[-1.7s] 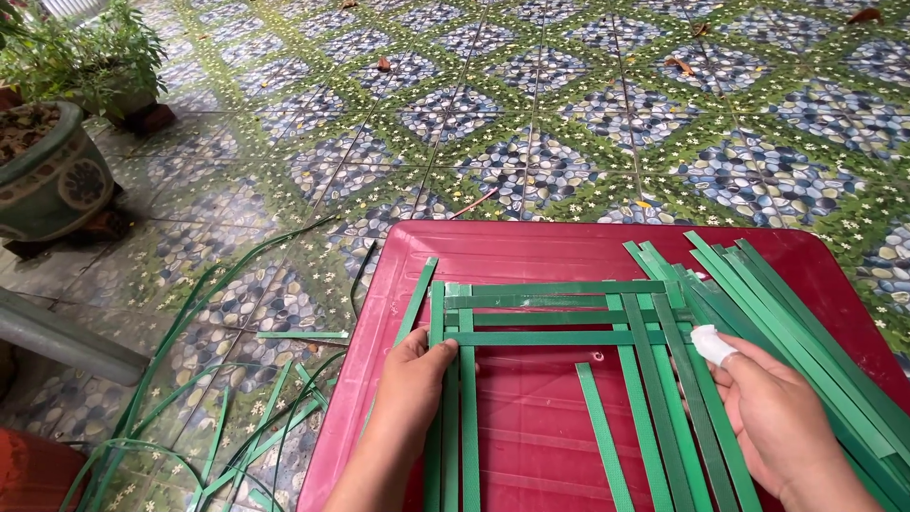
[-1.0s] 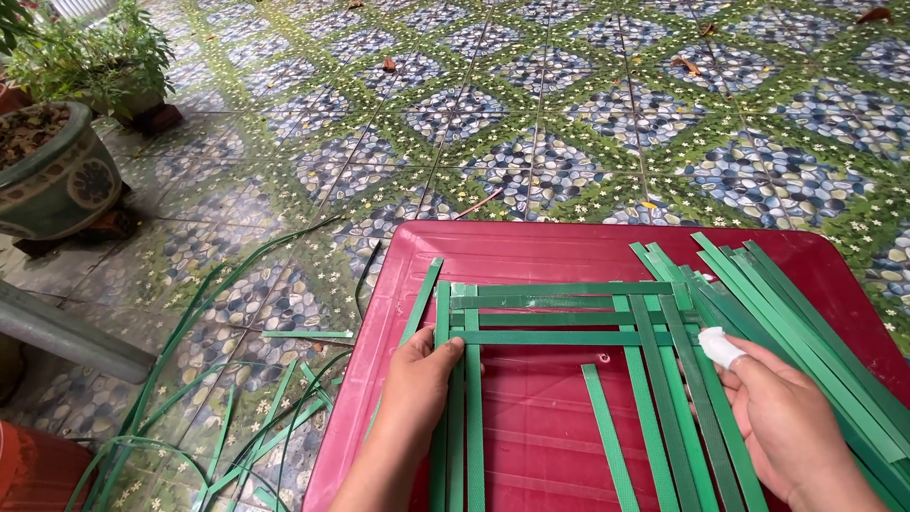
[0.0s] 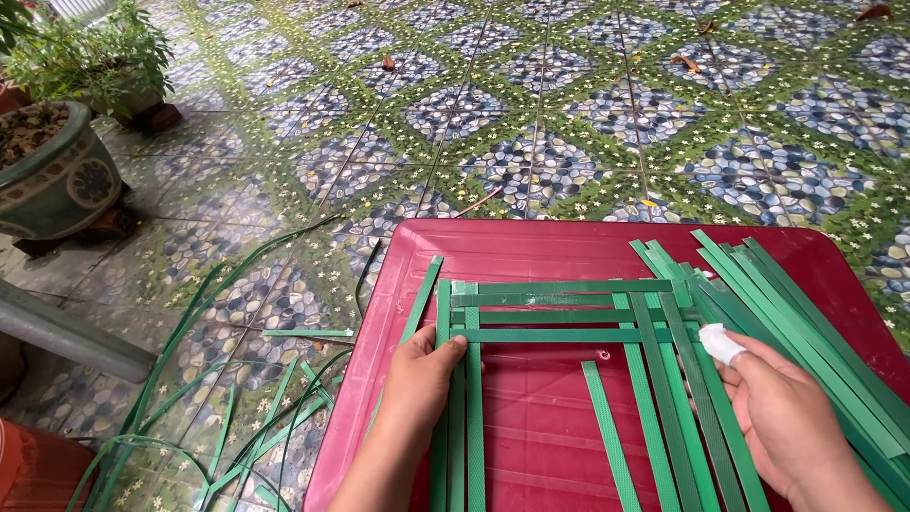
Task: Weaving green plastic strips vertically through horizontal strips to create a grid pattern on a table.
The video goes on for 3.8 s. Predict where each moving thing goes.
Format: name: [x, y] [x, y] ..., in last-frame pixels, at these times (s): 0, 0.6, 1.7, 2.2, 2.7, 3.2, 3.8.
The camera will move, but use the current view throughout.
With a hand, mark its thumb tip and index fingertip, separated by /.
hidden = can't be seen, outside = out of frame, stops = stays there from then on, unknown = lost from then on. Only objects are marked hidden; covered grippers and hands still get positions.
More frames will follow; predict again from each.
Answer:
left hand: [461, 337]/[473, 329] [442, 335]/[428, 316] [515, 380]/[506, 339] [520, 380]/[502, 330] [523, 382]/[503, 326] [529, 382]/[510, 327] [524, 384]/[511, 332]
right hand: [735, 355]/[725, 334] [750, 352]/[741, 327] [695, 383]/[684, 357] [692, 389]/[683, 349] [674, 393]/[674, 338] [668, 399]/[670, 339] [680, 399]/[682, 347]

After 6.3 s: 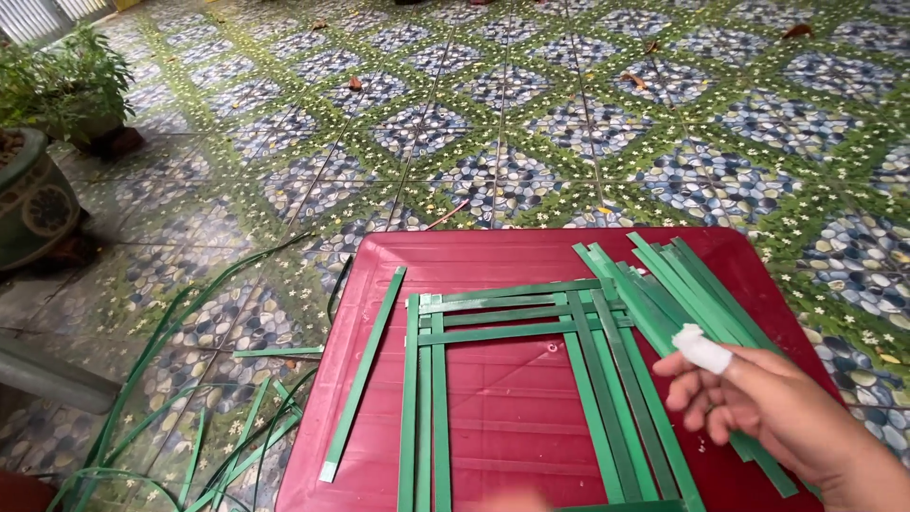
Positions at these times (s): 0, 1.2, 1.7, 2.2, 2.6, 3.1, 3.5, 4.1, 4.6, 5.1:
woven green strip lattice: [526, 370] [526, 370] [519, 371] [513, 373] [512, 374] [507, 373] stops
green plastic strip: [604, 508] hidden [783, 353] [749, 353] [718, 359] [721, 387] [728, 389] [715, 378] [709, 376] [688, 364]
left hand: [602, 431]/[611, 419] [587, 471]/[585, 423] [638, 506]/[606, 478] outside/[626, 489] outside/[625, 502] [605, 511]/[588, 479] [598, 493]/[570, 406] [591, 495]/[570, 408] stops

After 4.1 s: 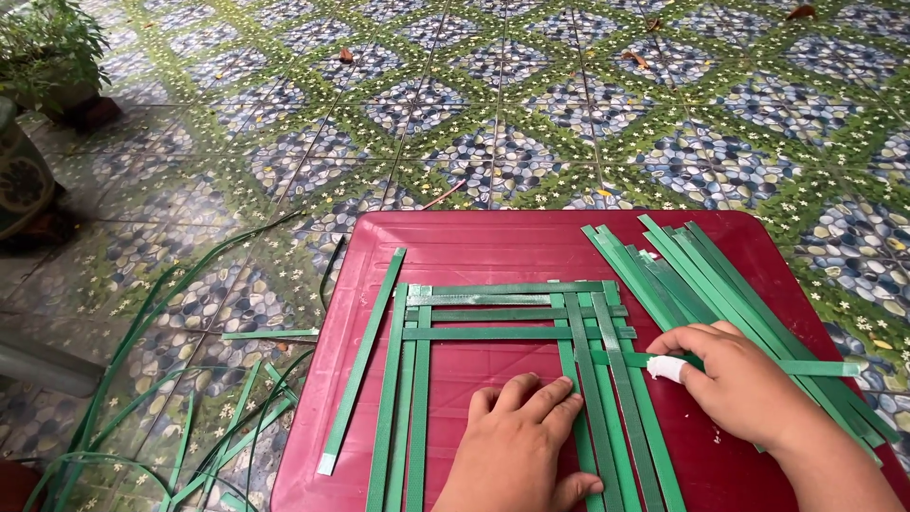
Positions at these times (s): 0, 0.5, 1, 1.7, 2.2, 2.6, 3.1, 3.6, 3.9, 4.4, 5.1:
green plastic strip: [725, 364] [720, 362] [699, 350] [692, 353] [694, 352] [686, 351] [618, 346] [556, 344] [552, 343] [550, 346] [529, 354]
left hand: [602, 486]/[580, 396] [600, 488]/[579, 397] [602, 488]/[582, 397] [637, 510]/[609, 407] [634, 508]/[609, 408] [635, 508]/[607, 408] [637, 510]/[609, 409] [632, 510]/[608, 409] [634, 504]/[605, 402] [572, 435]/[535, 355] [443, 370]/[410, 349]
right hand: [689, 365]/[651, 357] [673, 353]/[645, 358] [670, 356]/[641, 330] [820, 323]/[798, 330] [851, 322]/[834, 315] [866, 314]/[847, 304] [782, 311]/[756, 300] [697, 329]/[674, 307] [691, 340]/[672, 310] [698, 375]/[666, 364] [659, 368]/[637, 362]

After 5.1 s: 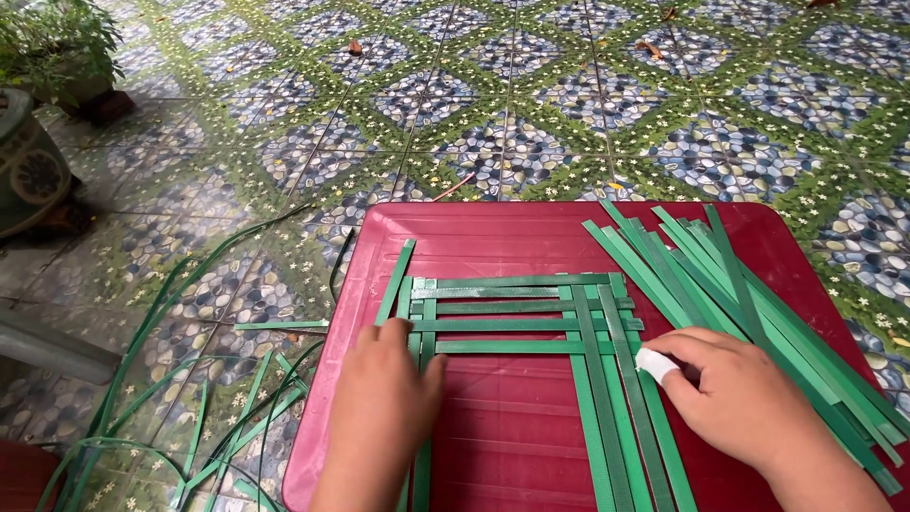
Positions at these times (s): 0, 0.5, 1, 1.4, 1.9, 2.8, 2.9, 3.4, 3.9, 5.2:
green plastic strip: [425, 448] [425, 448] [427, 399] [428, 398] [429, 395] [427, 396] [426, 396] [429, 397] stops
left hand: [451, 361]/[418, 340] [424, 359]/[389, 329] [422, 340]/[402, 347] [422, 337]/[421, 349] [423, 338]/[422, 326] [431, 341]/[424, 324] [430, 342]/[422, 323] [433, 344]/[424, 326] [433, 350]/[428, 334] [419, 329]/[401, 321]
right hand: [669, 362]/[647, 356] [667, 366]/[647, 357] [670, 366]/[650, 361] [672, 365]/[650, 359] [670, 364]/[650, 358] [683, 360]/[664, 355] [682, 358]/[664, 355] [680, 357]/[666, 356] [684, 358]/[666, 355] [478, 465]/[430, 448]

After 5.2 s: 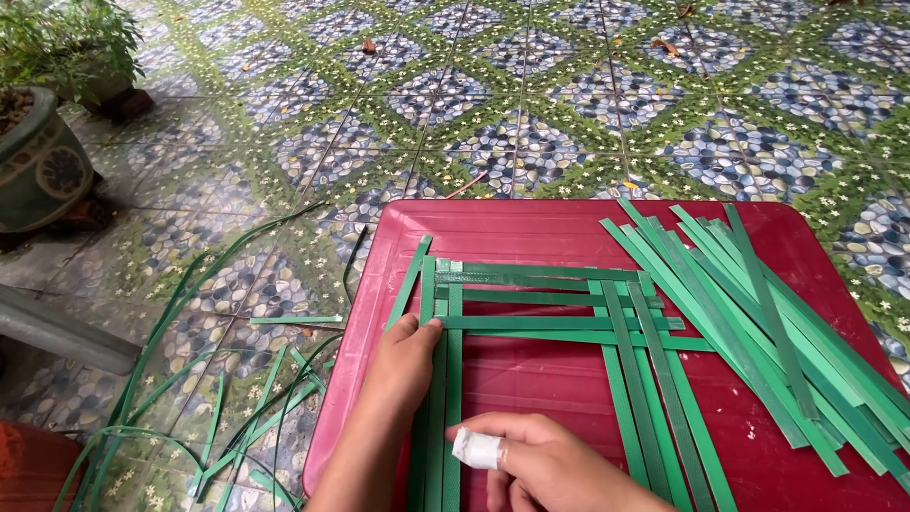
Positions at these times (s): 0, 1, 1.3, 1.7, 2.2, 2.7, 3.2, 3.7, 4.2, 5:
woven green strip lattice: [550, 350] [551, 347] [546, 344] [544, 347] [544, 351] [544, 355] [537, 358] stops
green plastic strip: [580, 337] [580, 337] [580, 337] [580, 337] [580, 337] [590, 339] [580, 355] [568, 363] stops
green plastic strip: [454, 384] [457, 363] [474, 350] [516, 201] [529, 219] [525, 256] stops
left hand: [437, 321]/[418, 314] [445, 320]/[437, 337] [443, 321]/[439, 340] [440, 325]/[442, 336] [440, 323]/[447, 330] [439, 322]/[445, 328] [427, 333]/[409, 339] [516, 380]/[523, 353] [471, 372]/[489, 340] [439, 357]/[402, 314]
right hand: [497, 455]/[449, 438] [496, 264]/[476, 261] [470, 210]/[456, 223] [546, 105]/[528, 100] [647, 194]/[639, 187] [730, 341]/[716, 332] [715, 351]/[692, 334] [695, 354]/[677, 340] [687, 357]/[673, 346] [699, 360]/[687, 351]

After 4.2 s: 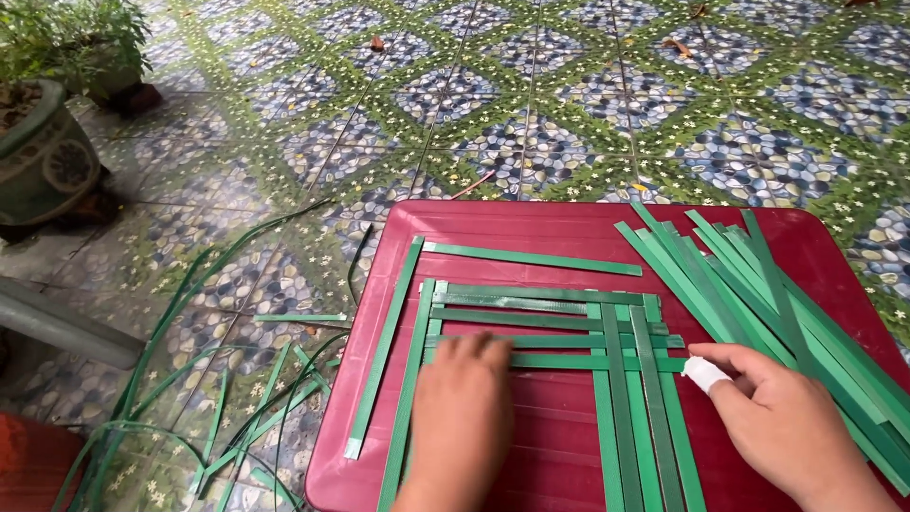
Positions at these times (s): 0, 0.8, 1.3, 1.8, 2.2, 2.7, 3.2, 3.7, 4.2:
left hand: [477, 377]/[495, 344] [444, 360]/[406, 315] [456, 362]/[426, 343] [452, 367]/[433, 338] [441, 339]/[432, 325] [440, 332]/[449, 341] [435, 333]/[448, 339] [450, 339]/[427, 317] [444, 342]/[430, 328]

